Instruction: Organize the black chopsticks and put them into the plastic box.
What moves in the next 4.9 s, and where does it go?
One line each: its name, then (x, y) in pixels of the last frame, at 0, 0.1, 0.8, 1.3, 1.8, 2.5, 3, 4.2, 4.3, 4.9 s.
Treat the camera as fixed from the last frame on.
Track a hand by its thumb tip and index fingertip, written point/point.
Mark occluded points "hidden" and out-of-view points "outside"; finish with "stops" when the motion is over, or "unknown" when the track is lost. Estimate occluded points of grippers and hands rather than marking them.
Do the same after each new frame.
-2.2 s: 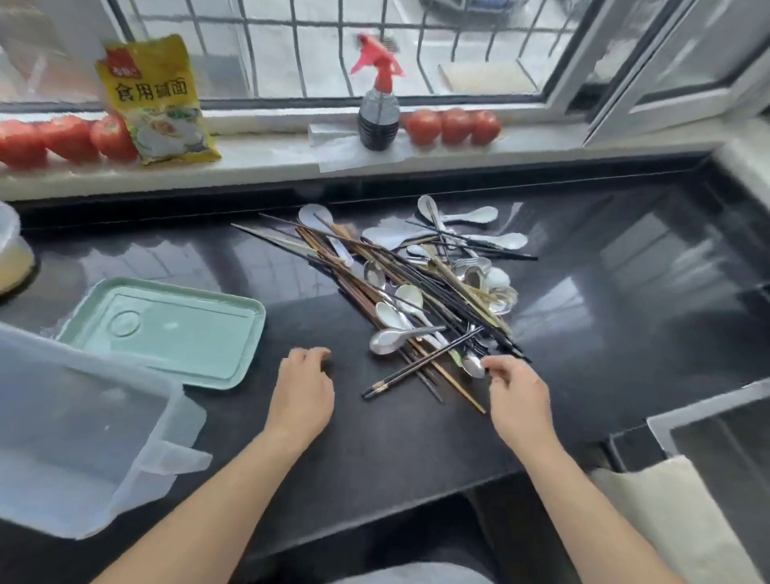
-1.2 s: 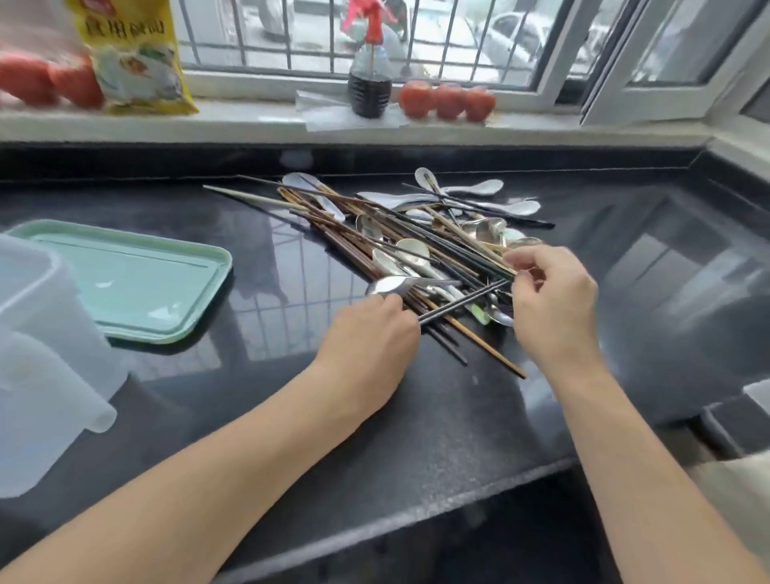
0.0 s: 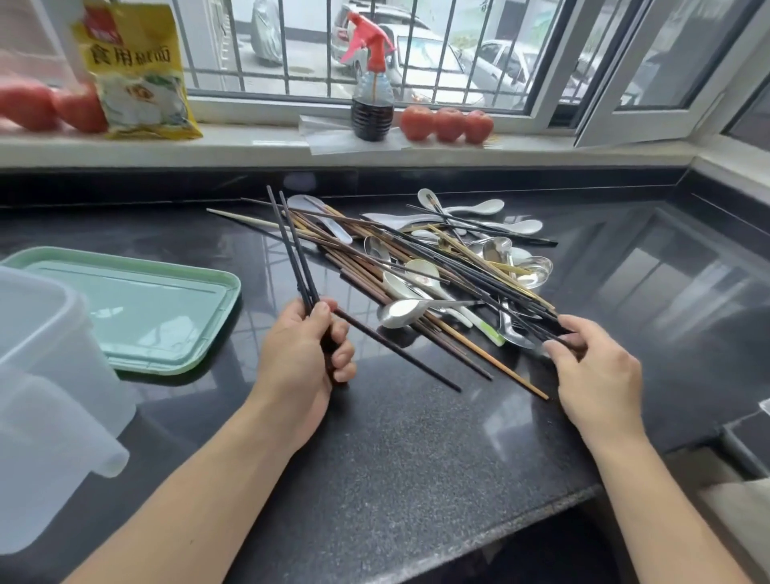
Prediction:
bundle of black chopsticks: (307, 289) (306, 292) (303, 289) (156, 178) (292, 285) (303, 243) (283, 238) (284, 247) (281, 248) (289, 249)
dark brown chopstick: (383, 341) (372, 345) (321, 382) stops
black chopstick: (499, 295) (506, 300) (465, 256) hidden hidden hidden hidden hidden hidden hidden
black chopstick: hidden hidden hidden hidden (490, 284) (527, 205) hidden hidden hidden hidden
left hand: (325, 307)/(335, 309) (322, 308)/(337, 306) (321, 304)/(337, 297) (209, 238)/(228, 239) (309, 297)/(325, 285) (318, 280)/(337, 287) (304, 280)/(318, 272) (304, 282)/(315, 280) stops
right hand: (554, 342)/(558, 319) (558, 345)/(564, 321) (495, 326)/(493, 303) (426, 315)/(408, 309) (550, 330)/(550, 325) (614, 150)/(579, 175) (428, 207)/(418, 200) (446, 268)/(439, 267) (451, 265)/(439, 264) (413, 247)/(412, 241)

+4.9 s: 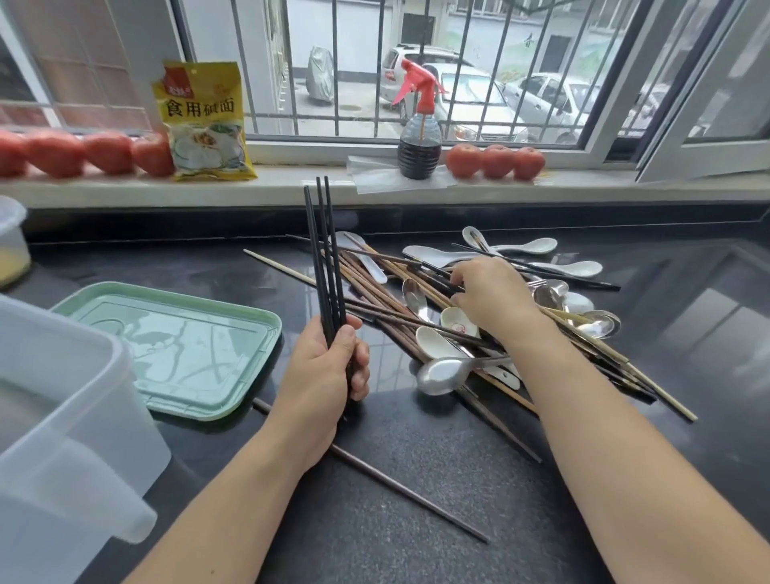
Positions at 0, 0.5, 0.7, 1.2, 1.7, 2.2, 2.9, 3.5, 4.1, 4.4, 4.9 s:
bundle of black chopsticks: (332, 295) (335, 308) (329, 316) (307, 273) (351, 290) (341, 294) (338, 290) (356, 302) (328, 308) (324, 283) (393, 299)
black chopstick: (451, 283) (462, 266) (372, 309) hidden hidden hidden hidden hidden hidden hidden hidden
black chopstick: hidden hidden hidden hidden (513, 319) (477, 259) hidden hidden hidden hidden hidden
black chopstick: hidden hidden hidden hidden hidden hidden hidden (501, 313) (461, 245) (548, 228) (412, 282)
left hand: (349, 328)/(360, 327) (350, 321)/(366, 326) (350, 322)/(376, 318) (334, 315)/(346, 303) (362, 336)/(375, 337) (360, 331)/(375, 330) (352, 332)/(361, 324) (372, 344)/(385, 333) (352, 324)/(361, 318) (344, 319)/(356, 318) (392, 351)/(401, 350)
right hand: (458, 290)/(457, 283) (461, 261)/(458, 254) (377, 307)/(374, 311) (472, 277)/(455, 269) (545, 326)/(525, 320) (479, 237)/(479, 231) (483, 272)/(470, 267) (514, 313)/(506, 317) (471, 255)/(448, 243) (551, 217)/(523, 235) (413, 270)/(401, 289)

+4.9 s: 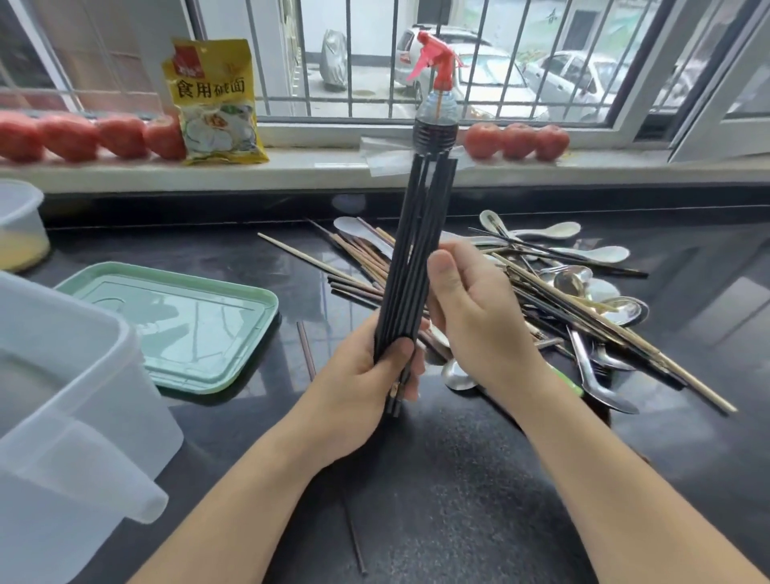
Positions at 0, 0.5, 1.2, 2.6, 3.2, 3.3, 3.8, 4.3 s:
bundle of black chopsticks: (408, 283) (347, 273) (333, 290) (371, 269) (339, 275) (339, 275) (358, 296) (309, 279)
black chopstick: hidden (504, 287) (507, 233) hidden hidden hidden hidden hidden
black chopstick: hidden hidden hidden (539, 298) (534, 293) (504, 259) (393, 261) (369, 260)
left hand: (406, 337)/(415, 337) (387, 307)/(367, 337) (367, 307)/(374, 326) (385, 314)/(389, 323) (369, 303)/(367, 318) (370, 304)/(368, 318) (381, 317)/(392, 302) (339, 310)/(345, 291)
right hand: (429, 253)/(415, 272) (503, 270)/(499, 279) (532, 250)/(524, 247) (564, 307)/(553, 305) (559, 301)/(550, 305) (538, 273)/(528, 274) (382, 305)/(378, 309) (362, 329)/(358, 338)

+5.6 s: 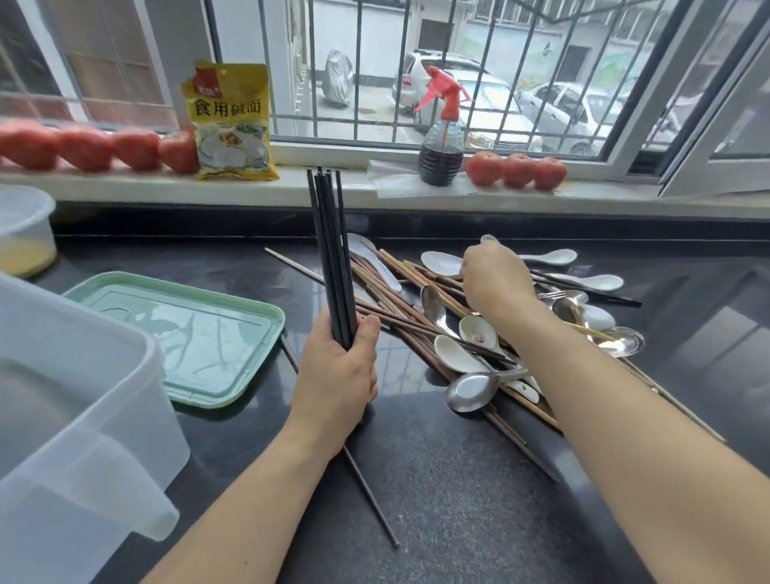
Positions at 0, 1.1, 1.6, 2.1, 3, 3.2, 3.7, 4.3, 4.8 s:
bundle of black chopsticks: (338, 289) (316, 299) (322, 301) (314, 313) (378, 291) (373, 292) (373, 294) (373, 295) (381, 293)
black chopstick: hidden (465, 286) (474, 289) (340, 308) hidden hidden hidden hidden hidden
black chopstick: hidden hidden hidden hidden hidden hidden (597, 355) (606, 349) (530, 250)
left hand: (373, 314)/(363, 333) (351, 307)/(347, 327) (359, 312)/(355, 323) (339, 301)/(368, 297) (399, 336)/(387, 351) (395, 331)/(381, 346) (396, 334)/(384, 348) (398, 335)/(386, 349) (404, 335)/(402, 347)
right hand: (479, 274)/(472, 273) (470, 298)/(470, 300) (464, 287)/(457, 273) (382, 362)/(352, 304) (558, 324)/(544, 319) (576, 352)/(563, 338) (589, 346)/(580, 335) (594, 349)/(582, 342) (544, 265)/(538, 260)

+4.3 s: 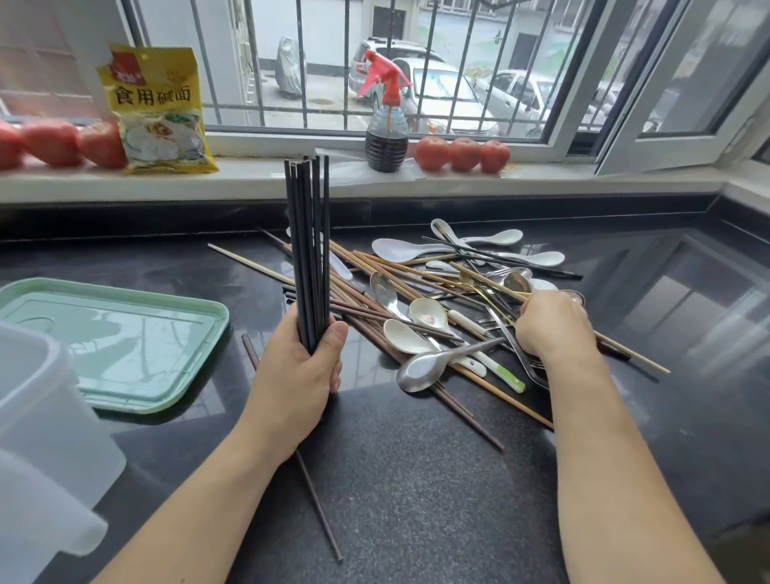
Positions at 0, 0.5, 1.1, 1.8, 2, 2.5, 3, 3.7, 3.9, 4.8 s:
bundle of black chopsticks: (313, 283) (321, 280) (309, 287) (291, 278) (307, 276) (266, 280) (270, 286) (302, 283) (323, 284) (273, 289)
black chopstick: (547, 320) (465, 228) (330, 269) hidden hidden hidden hidden hidden hidden hidden
black chopstick: hidden hidden hidden (429, 236) (355, 293) (294, 263) (294, 269) hidden hidden hidden
pair of black chopsticks: (505, 261) (505, 261) (505, 261) (505, 261) (505, 261) (505, 261) (491, 249) (351, 256) (365, 272) hidden
left hand: (341, 321)/(329, 336) (347, 320)/(346, 332) (349, 324)/(344, 323) (333, 314)/(332, 310) (346, 321)/(350, 312) (315, 302)/(317, 300) (313, 304)/(310, 301) (337, 325)/(345, 314) (348, 330)/(355, 309) (314, 310)/(307, 323)
right hand: (537, 321)/(527, 315) (478, 242)/(473, 238) (430, 271)/(419, 270) (430, 246)/(425, 242) (352, 288)/(349, 283) (440, 247)/(421, 245) (496, 254)/(496, 257) (344, 276)/(347, 285) (352, 298)/(349, 302) (473, 253)/(470, 248)

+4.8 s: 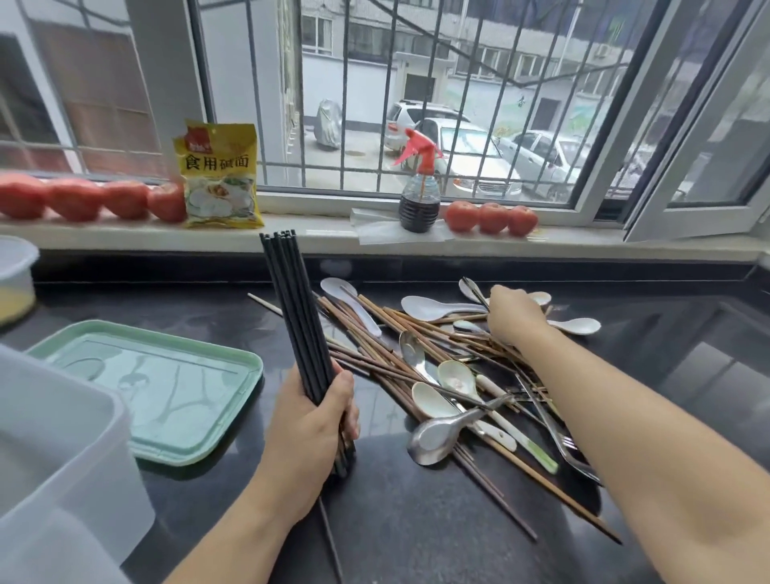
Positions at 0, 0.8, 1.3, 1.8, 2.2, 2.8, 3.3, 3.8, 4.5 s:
bundle of black chopsticks: (310, 349) (328, 358) (244, 340) (228, 349) (233, 351) (242, 361) (246, 363) (195, 320) (336, 348)
black chopstick: (499, 319) (367, 340) (259, 328) hidden hidden hidden hidden hidden hidden
pile of mixed chopsticks and spoons: (463, 367) (463, 367) (473, 369) (471, 374) (477, 363) (460, 376) (484, 370) (484, 381) (504, 393)
left hand: (347, 372)/(340, 385) (363, 385)/(365, 392) (287, 371)/(280, 351) (272, 368)/(263, 354) (275, 371)/(269, 360) (284, 375)/(280, 371) (286, 374)/(279, 365) (251, 363)/(249, 357) (358, 395)/(358, 395)
right hand: (501, 316)/(498, 310) (358, 350)/(372, 383) (366, 410)/(378, 363) (368, 466)/(364, 408) (388, 368)/(387, 366) (341, 379)/(365, 337) (389, 348)/(404, 321) (344, 434)/(337, 380) (357, 395)/(368, 321)

